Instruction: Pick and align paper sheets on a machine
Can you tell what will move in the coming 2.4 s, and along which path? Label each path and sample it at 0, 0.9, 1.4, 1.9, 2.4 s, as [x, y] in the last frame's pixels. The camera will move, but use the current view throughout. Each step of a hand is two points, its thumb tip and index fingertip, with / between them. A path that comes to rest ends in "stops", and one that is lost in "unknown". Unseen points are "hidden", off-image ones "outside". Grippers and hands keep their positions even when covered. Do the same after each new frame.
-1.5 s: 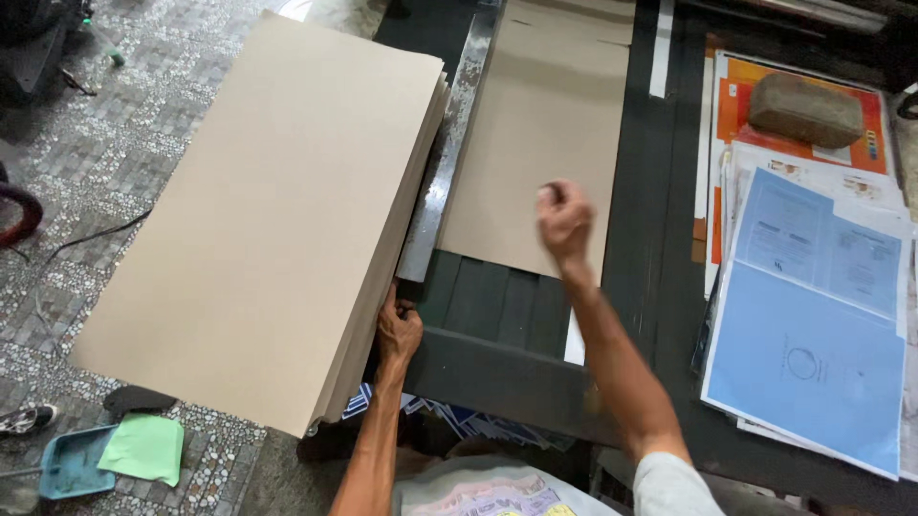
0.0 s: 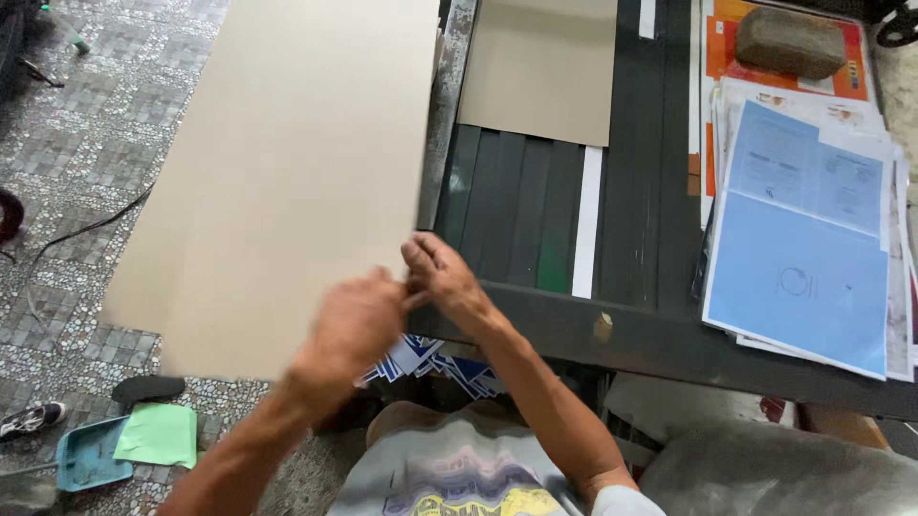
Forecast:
beige cardboard sheet: [308, 179] [511, 259] [520, 210] [527, 182] [528, 148]
left hand: [393, 302]/[389, 306] [411, 230]/[386, 204] [436, 254]/[434, 248] [439, 254]/[439, 249] [323, 187]/[322, 173]
right hand: [411, 252]/[405, 245] [580, 322]/[580, 313] [589, 270]/[591, 264] [588, 237]/[605, 225] [596, 179]/[578, 192]

